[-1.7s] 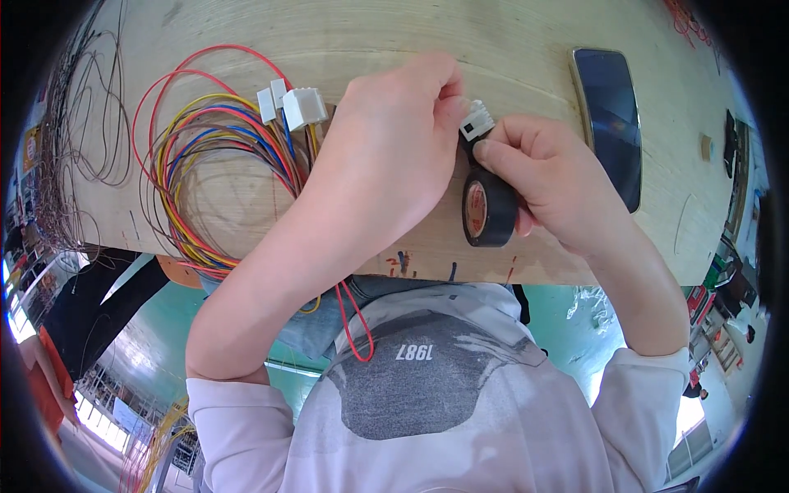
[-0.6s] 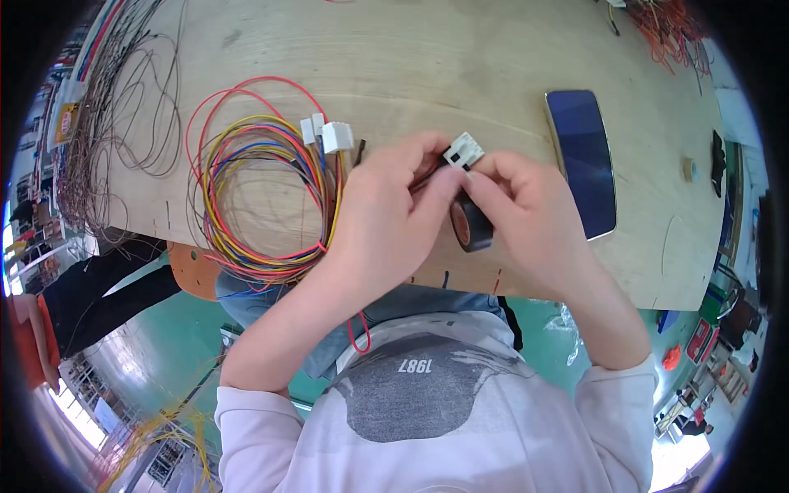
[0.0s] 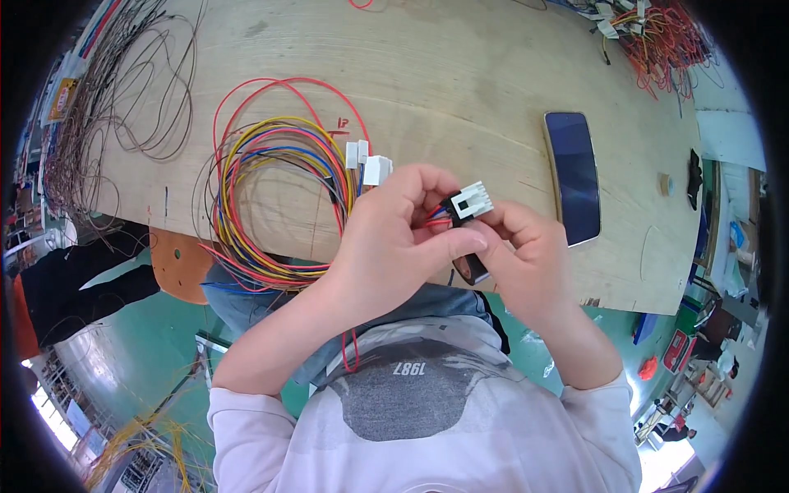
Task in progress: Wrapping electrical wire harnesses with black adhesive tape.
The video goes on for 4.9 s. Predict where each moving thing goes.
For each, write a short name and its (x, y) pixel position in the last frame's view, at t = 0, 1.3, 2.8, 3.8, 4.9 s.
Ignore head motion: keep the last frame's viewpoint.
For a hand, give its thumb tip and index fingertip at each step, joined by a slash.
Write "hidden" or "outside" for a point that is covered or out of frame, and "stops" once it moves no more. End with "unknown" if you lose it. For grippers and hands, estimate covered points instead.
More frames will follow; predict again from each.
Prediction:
black tape roll: (470, 264) (414, 196) (444, 351) (441, 286) (403, 332)
coiled multicolored wire harness with white connectors: (296, 203) (287, 210) (292, 230) (283, 227) (273, 240)
left hand: (473, 227)/(455, 188) (421, 217)/(439, 200) (431, 331)/(435, 313) (453, 300)/(411, 274) (382, 375)/(402, 280)
right hand: (471, 229)/(461, 229) (470, 310)/(486, 284) (441, 250)/(435, 239) (456, 238)/(451, 216) (457, 255)/(451, 227)

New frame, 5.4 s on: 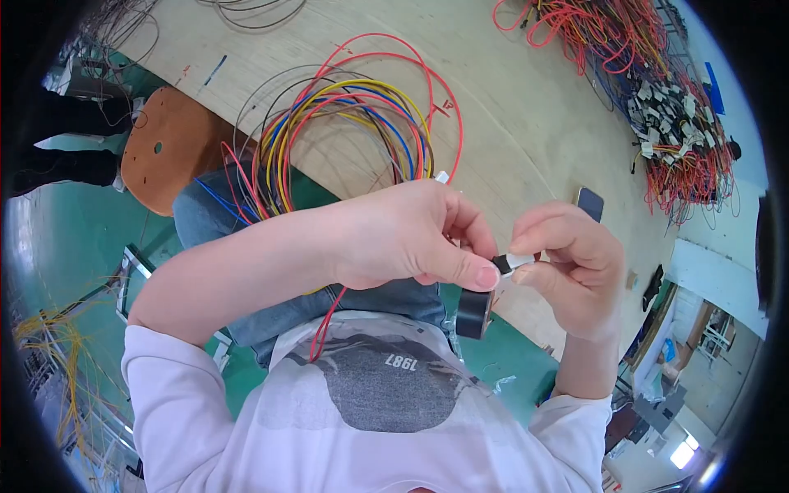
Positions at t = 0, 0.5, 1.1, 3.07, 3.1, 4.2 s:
black tape roll: (475, 309) (476, 261) (475, 207) (505, 221) (500, 219) (534, 236)
coiled multicolored wire harness with white connectors: (357, 160) (335, 150) (333, 151) (343, 159) (343, 162) (337, 136)
left hand: (493, 292)/(485, 270) (478, 273)/(477, 243) (464, 250)/(481, 226) (483, 260)/(490, 187) (482, 262)/(490, 177) (490, 257)/(472, 189)
right hand: (519, 281)/(519, 257) (519, 226)/(516, 216) (495, 258)/(504, 230) (520, 263)/(539, 249) (519, 265)/(539, 251) (579, 233)/(576, 237)

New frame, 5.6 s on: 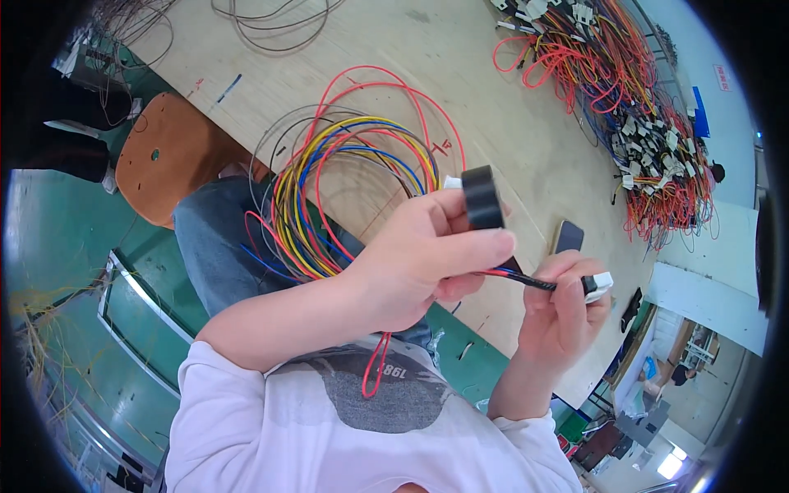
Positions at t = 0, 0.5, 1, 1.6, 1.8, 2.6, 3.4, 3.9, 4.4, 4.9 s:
black tape roll: (483, 203) (498, 264) (464, 235) (490, 276) (453, 230) (470, 276) (478, 274) (457, 248) (486, 256) (502, 269)
coiled multicolored wire harness with white connectors: (360, 197) (353, 196) (363, 204) (357, 208) (364, 215) (363, 201) (359, 201) (371, 204) (364, 204) (377, 200)
left hand: (510, 273)/(510, 224) (502, 308)/(504, 285) (503, 266)/(492, 242) (494, 326)/(502, 243) (484, 268)/(484, 229) (479, 272)/(478, 261) (481, 306)/(490, 252) (505, 303)/(487, 224) (487, 315)/(508, 212) (491, 345)/(515, 288)
right hand: (570, 280)/(567, 281) (527, 288)/(541, 273) (519, 310)/(536, 303) (517, 305)/(539, 301) (551, 288)/(561, 282) (664, 446)/(612, 474) (494, 296)/(503, 280) (532, 297)/(533, 288) (511, 295)/(516, 291) (565, 294)/(558, 292)

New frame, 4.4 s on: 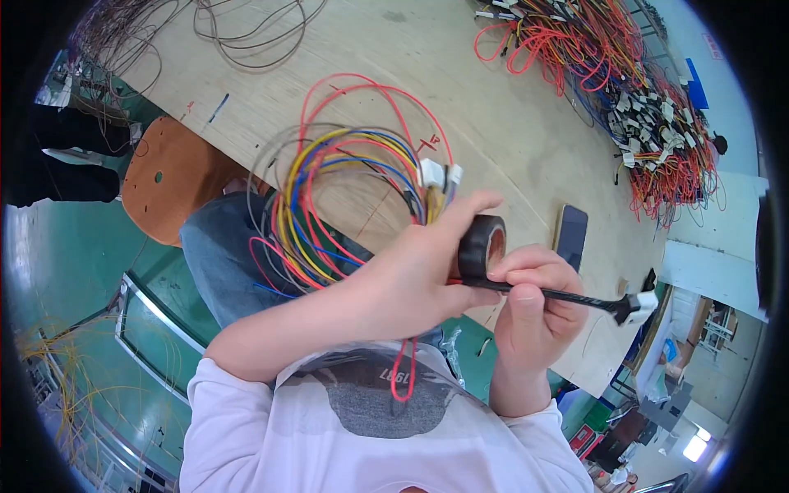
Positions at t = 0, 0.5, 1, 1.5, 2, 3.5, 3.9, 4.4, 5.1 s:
black tape roll: (482, 248) (495, 259) (443, 302) (477, 223) (491, 312) (469, 295) (458, 199) (437, 256) (471, 319)
coiled multicolored wire harness with white connectors: (355, 207) (364, 202) (377, 203) (345, 208) (366, 202) (383, 239) (372, 221) (425, 278) (419, 289)
left hand: (487, 308)/(501, 202) (491, 337)/(508, 278) (479, 344)/(469, 247) (481, 259)/(474, 167) (473, 380)/(487, 316) (468, 253)/(458, 245) (461, 237)/(451, 170) (469, 301)/(455, 225) (489, 275)/(477, 271)
right hand: (507, 285)/(512, 281) (562, 279)/(555, 278) (592, 228)/(569, 241) (551, 270)/(543, 270) (606, 220)/(579, 231) (560, 168)/(543, 189) (575, 215)/(561, 217) (594, 168)/(571, 181) (555, 169)/(534, 186)

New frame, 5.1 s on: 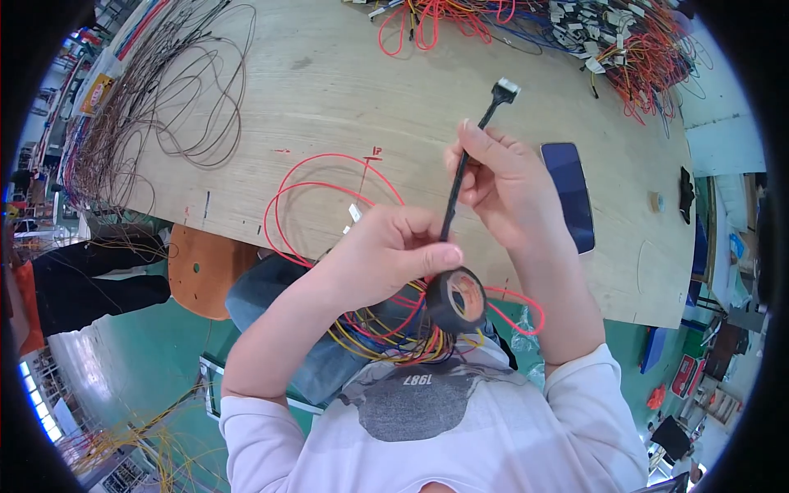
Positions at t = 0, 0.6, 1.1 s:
black tape roll: (456, 301) (437, 217) (398, 200)
coiled multicolored wire harness with white connectors: (388, 290) (376, 274) (377, 267)
left hand: (457, 254)/(449, 253) (416, 202)/(409, 208) (420, 212)/(416, 149)
right hand: (473, 123)/(466, 149) (449, 241)/(427, 205) (415, 163)/(408, 176)

